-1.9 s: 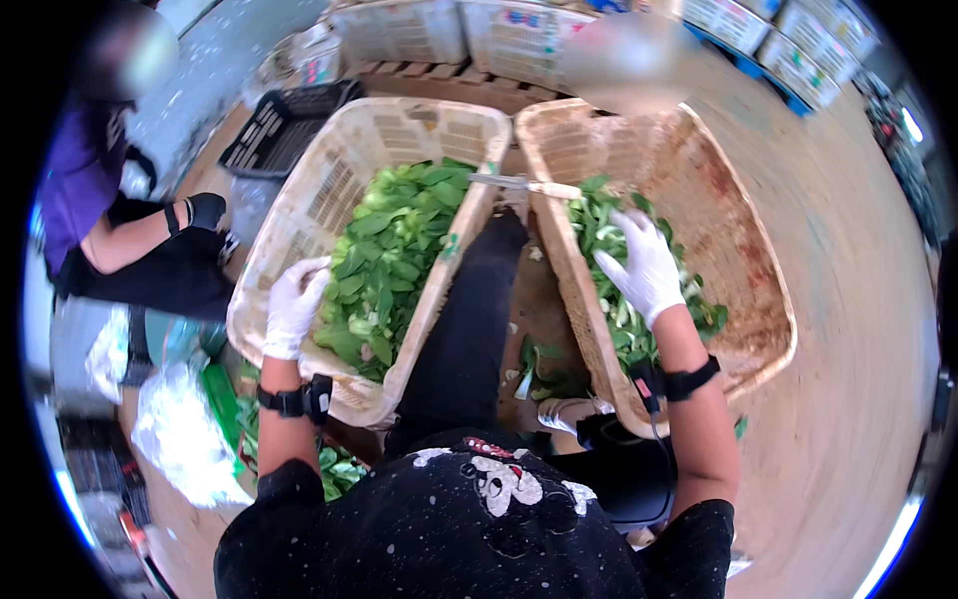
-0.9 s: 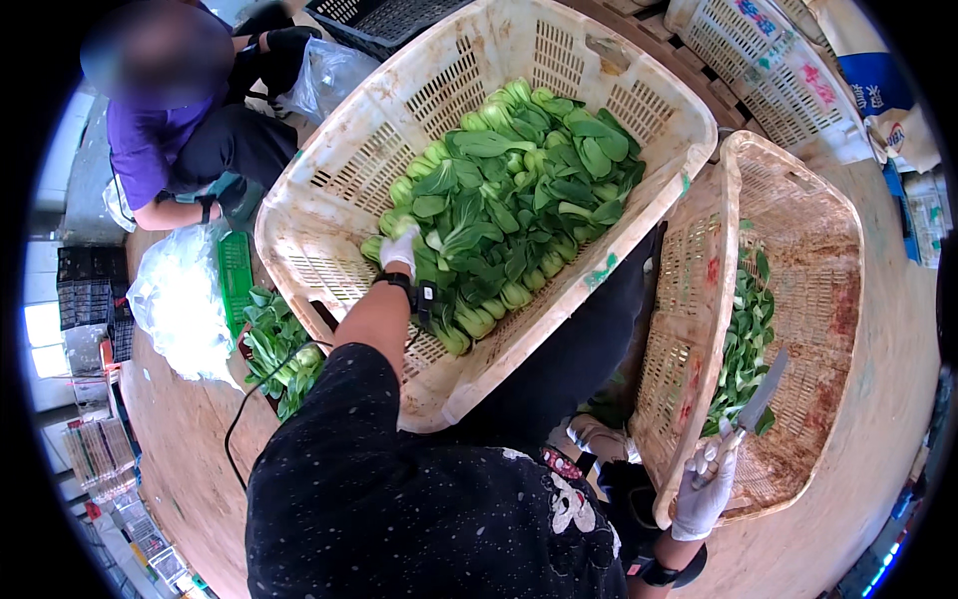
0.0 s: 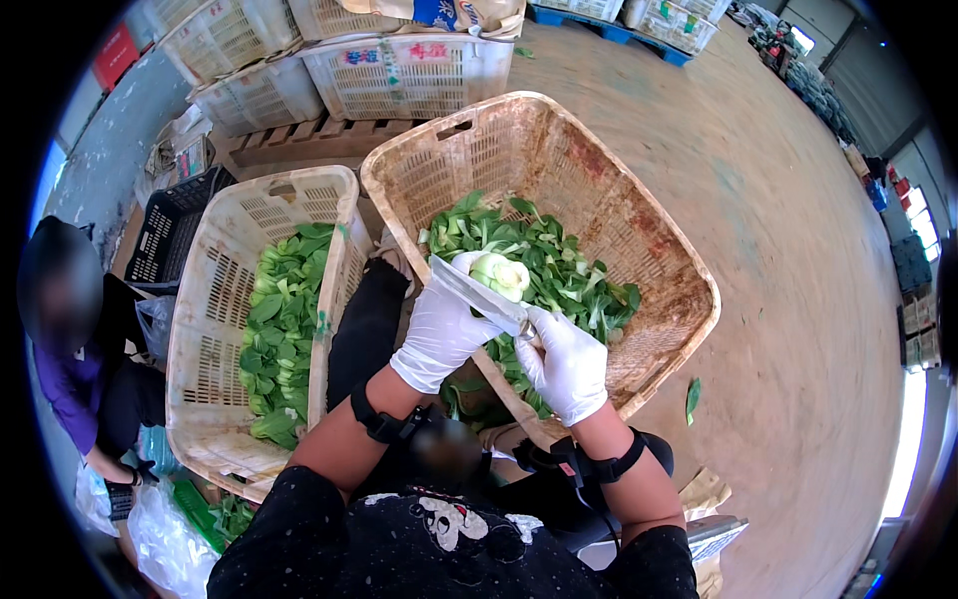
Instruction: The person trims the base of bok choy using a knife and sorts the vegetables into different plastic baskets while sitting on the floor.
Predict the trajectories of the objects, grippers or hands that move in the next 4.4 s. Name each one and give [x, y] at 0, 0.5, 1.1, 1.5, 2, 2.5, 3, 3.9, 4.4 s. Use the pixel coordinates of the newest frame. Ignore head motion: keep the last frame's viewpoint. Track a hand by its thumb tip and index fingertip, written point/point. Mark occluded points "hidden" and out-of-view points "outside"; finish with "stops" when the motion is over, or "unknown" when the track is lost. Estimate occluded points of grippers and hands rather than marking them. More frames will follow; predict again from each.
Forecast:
knife with pale handle: [494, 307] [614, 289] [563, 264] [539, 253] [496, 263] [442, 276] [381, 293] [488, 266] [514, 298]
bok choy head: [500, 279] [509, 305] [186, 451] [230, 550] hidden hidden hidden hidden hidden
bok choy head: hidden hidden hidden hidden [259, 372] [223, 323] [387, 273] [207, 538] hidden
bok choy head: hidden hidden hidden hidden hidden hidden hidden [252, 433] [251, 410]
left hand: [517, 321]/[488, 260] [523, 337]/[505, 278] [225, 446]/[191, 407] [211, 544]/[209, 545] [251, 371]/[253, 372] [228, 324]/[216, 315] [400, 296]/[375, 250] [199, 526]/[201, 525] [235, 403]/[237, 406]
right hand: [524, 336]/[528, 315] [591, 295]/[597, 291] [615, 253]/[630, 240] [543, 283]/[543, 280] [526, 330]/[535, 325] [521, 338]/[529, 327] [436, 324]/[422, 287] [503, 303]/[504, 298] [522, 328]/[531, 320]

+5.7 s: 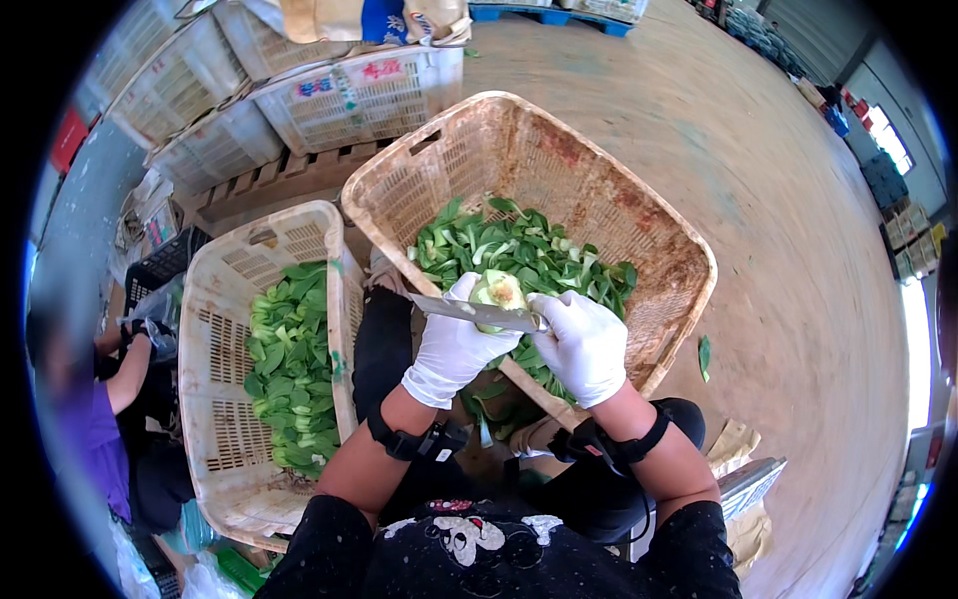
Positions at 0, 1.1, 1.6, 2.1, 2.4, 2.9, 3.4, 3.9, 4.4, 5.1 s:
knife with pale handle: [491, 314] [560, 257] [583, 251] [561, 276] [557, 277] [652, 227] [573, 265] [527, 300] [611, 284] [597, 245]
bok choy head: [497, 297] [538, 320] [546, 336] [545, 351] [545, 356] [624, 313] [561, 341] [520, 294] [537, 292] [526, 335]
left hand: [523, 333]/[500, 292] [539, 299]/[545, 280] [547, 289]/[568, 273] [560, 329]/[581, 313] [559, 333]/[577, 328] [534, 253]/[519, 223] [569, 328]/[574, 325] [549, 312]/[550, 304] [562, 303]/[554, 284] [554, 333]/[565, 308]
right hand: [543, 327]/[537, 304] [559, 307]/[555, 278] [574, 315]/[567, 274] [577, 327]/[575, 310] [576, 331]/[570, 317] [635, 276]/[617, 257] [594, 308]/[596, 303] [576, 317]/[573, 299] [607, 292]/[610, 288] [597, 283]/[603, 261]

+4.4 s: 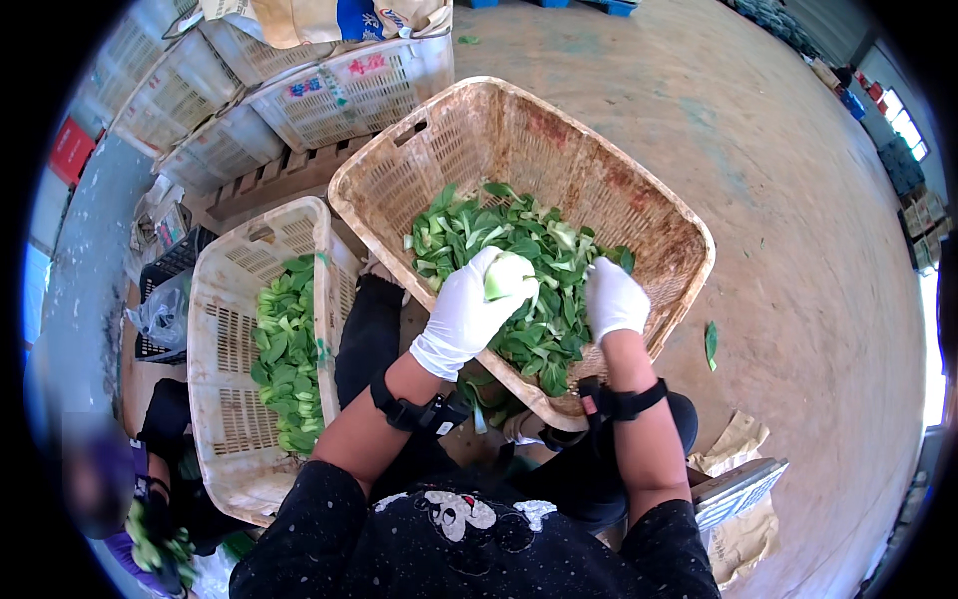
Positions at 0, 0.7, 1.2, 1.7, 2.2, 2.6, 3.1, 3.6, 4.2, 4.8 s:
knife with pale handle: [590, 268] [564, 227] [523, 272] [531, 271] [542, 268] [510, 296] [583, 219] [526, 247] [517, 290] [509, 285]
bok choy head: [507, 279] [491, 322] [489, 290] [490, 280] [495, 292] [512, 310] [494, 290] [295, 565] hidden hidden
bok choy head: hidden hidden hidden hidden hidden hidden hidden [350, 483] [370, 446] [215, 392]
bok choy head: hidden hidden hidden hidden hidden hidden hidden [392, 427] [392, 427] [312, 370]
left hand: [526, 289]/[517, 269] [506, 321]/[526, 294] [513, 303]/[498, 276] [495, 276]/[491, 249] [505, 303]/[507, 270] [525, 328]/[527, 290] [483, 324]/[468, 296] [262, 556]/[251, 562] [384, 451]/[385, 433] [258, 388]/[236, 363]
right hand: [585, 276]/[589, 272] [564, 267]/[573, 244] [542, 294]/[537, 270] [546, 299]/[542, 278] [568, 291]/[566, 275] [529, 308]/[536, 268] [550, 282]/[558, 267] [520, 281]/[521, 267] [515, 322]/[526, 307] [508, 314]/[508, 293]

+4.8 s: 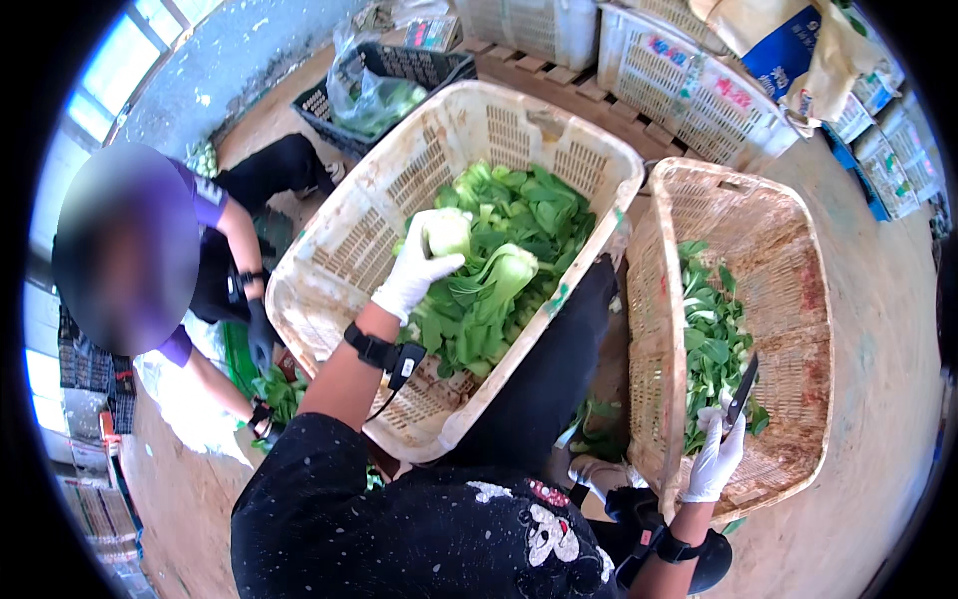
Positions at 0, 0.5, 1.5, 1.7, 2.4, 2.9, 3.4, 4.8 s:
knife with pale handle: [739, 397] [716, 382] [808, 414] [806, 417] [767, 422] [765, 408] [763, 374] [705, 375]
bok choy head: [446, 240] [794, 381] [821, 455] [808, 474] [796, 447] [803, 481] [272, 422] hidden
left hand: [467, 264]/[459, 217] [723, 397]/[739, 320] [769, 443]/[777, 401] [773, 438]/[778, 411] [750, 441]/[757, 423] [736, 436]/[775, 415] [285, 409]/[263, 408] [630, 369]/[642, 315]
right hand: [722, 416]/[730, 399] [726, 419]/[757, 384] [779, 443]/[789, 411] [779, 444]/[784, 415] [768, 447]/[794, 424] [759, 432]/[760, 431] [744, 409]/[743, 397] [708, 416]/[720, 390]

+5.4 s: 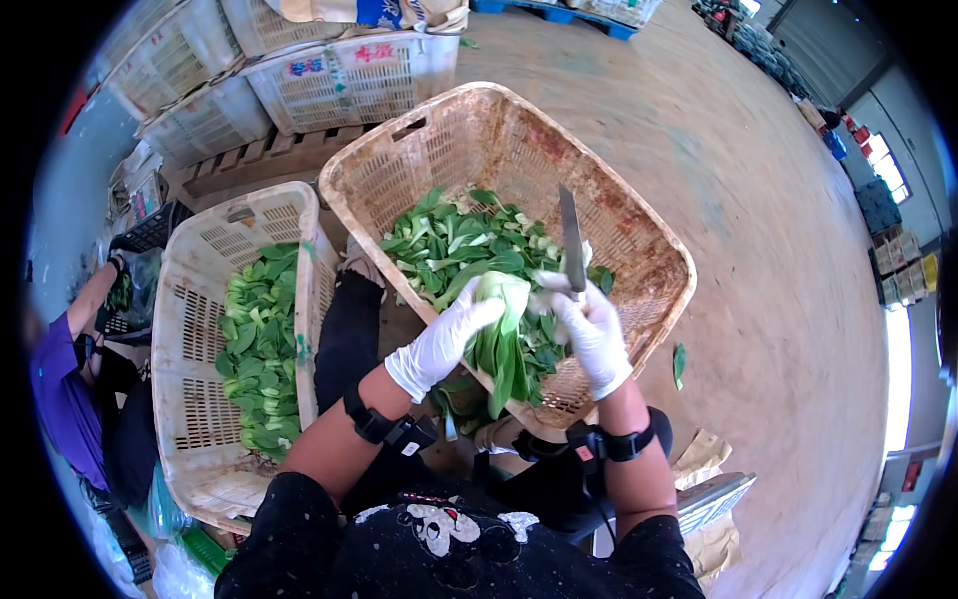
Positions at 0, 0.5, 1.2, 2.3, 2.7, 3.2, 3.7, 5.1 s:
knife with pale handle: [573, 252] [577, 267] hidden [512, 277] [431, 329] [511, 320] [552, 292] [524, 267]
bok choy head: [501, 311] [472, 354] [292, 590] hidden hidden hidden hidden hidden
bok choy head: hidden hidden hidden [243, 339] [432, 297] [494, 306] [505, 350] [257, 573]
left hand: [503, 302]/[514, 280] [451, 321]/[498, 320] [278, 588]/[283, 586] [243, 350]/[230, 313] [459, 329]/[419, 276] [519, 340]/[497, 289] [515, 386]/[533, 331] [227, 568]/[217, 578]
right hand: [554, 298]/[547, 280] [568, 289]/[582, 255] [467, 443]/[452, 464] [504, 322]/[504, 307] [478, 344]/[466, 312] [543, 328]/[539, 309] [549, 334]/[544, 308] [531, 308]/[525, 295]

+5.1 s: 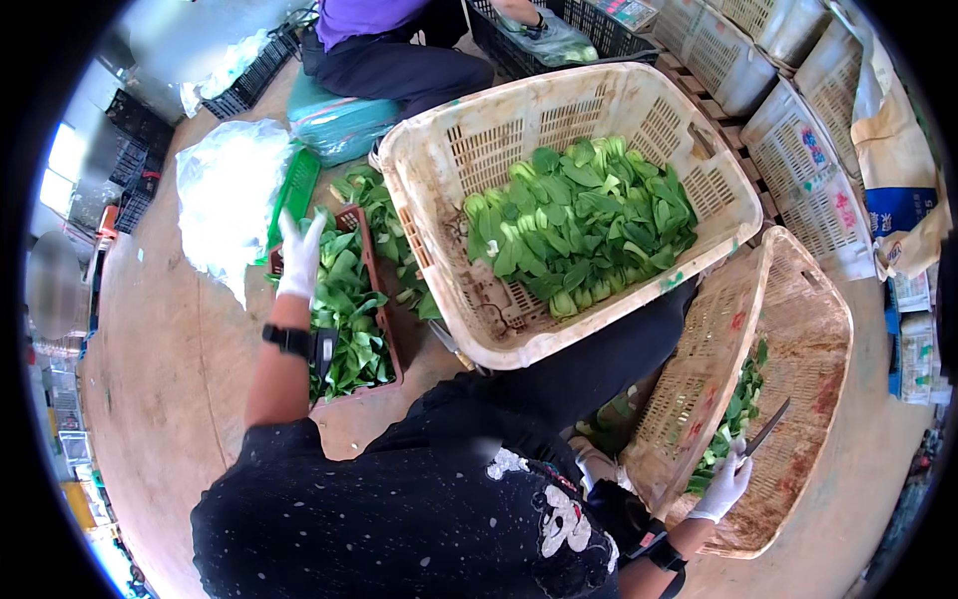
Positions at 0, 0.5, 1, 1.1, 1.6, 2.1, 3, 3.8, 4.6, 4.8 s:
knife with pale handle: [760, 434] [718, 473] [713, 468] [718, 470] [773, 425] [778, 430] [786, 439] [763, 421] [728, 446] [731, 446]
bok choy head: [482, 208] [482, 208] [490, 184] [517, 168] [702, 333] [688, 391] [676, 385] [309, 301] hidden hidden
left hand: [324, 222]/[296, 207] [518, 157]/[514, 171] [519, 165]/[515, 164] [544, 150]/[531, 140] [777, 383]/[803, 336] [756, 455]/[786, 435] [759, 451]/[771, 416] [302, 258]/[286, 253] [489, 245]/[485, 253] [489, 226]/[480, 248]
right hand: [733, 452]/[738, 442] [694, 482]/[698, 484] [693, 478]/[698, 476] [693, 480]/[699, 476] [762, 461]/[786, 442] [757, 472]/[765, 468] [752, 454]/[766, 433] [737, 440]/[738, 431] [704, 462]/[708, 461] [706, 460]/[710, 457]

